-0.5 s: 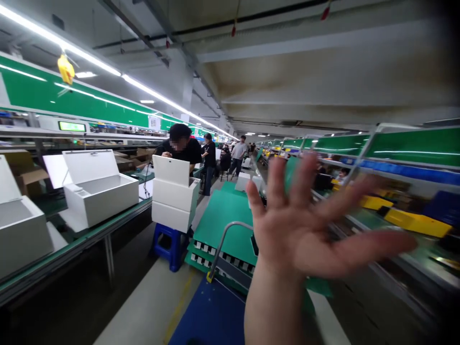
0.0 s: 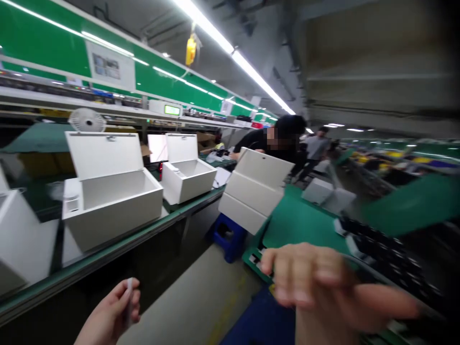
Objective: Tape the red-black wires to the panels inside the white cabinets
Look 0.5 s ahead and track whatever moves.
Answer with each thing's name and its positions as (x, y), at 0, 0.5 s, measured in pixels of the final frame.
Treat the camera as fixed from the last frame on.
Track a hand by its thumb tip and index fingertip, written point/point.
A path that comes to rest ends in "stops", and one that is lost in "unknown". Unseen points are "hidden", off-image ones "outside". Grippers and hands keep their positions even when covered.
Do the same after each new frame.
small whitish tape roll: (129, 299) (108, 255)
left hand: (137, 288)/(136, 282) (111, 237)/(115, 234)
right hand: (368, 307)/(269, 263) (103, 276)/(97, 236)

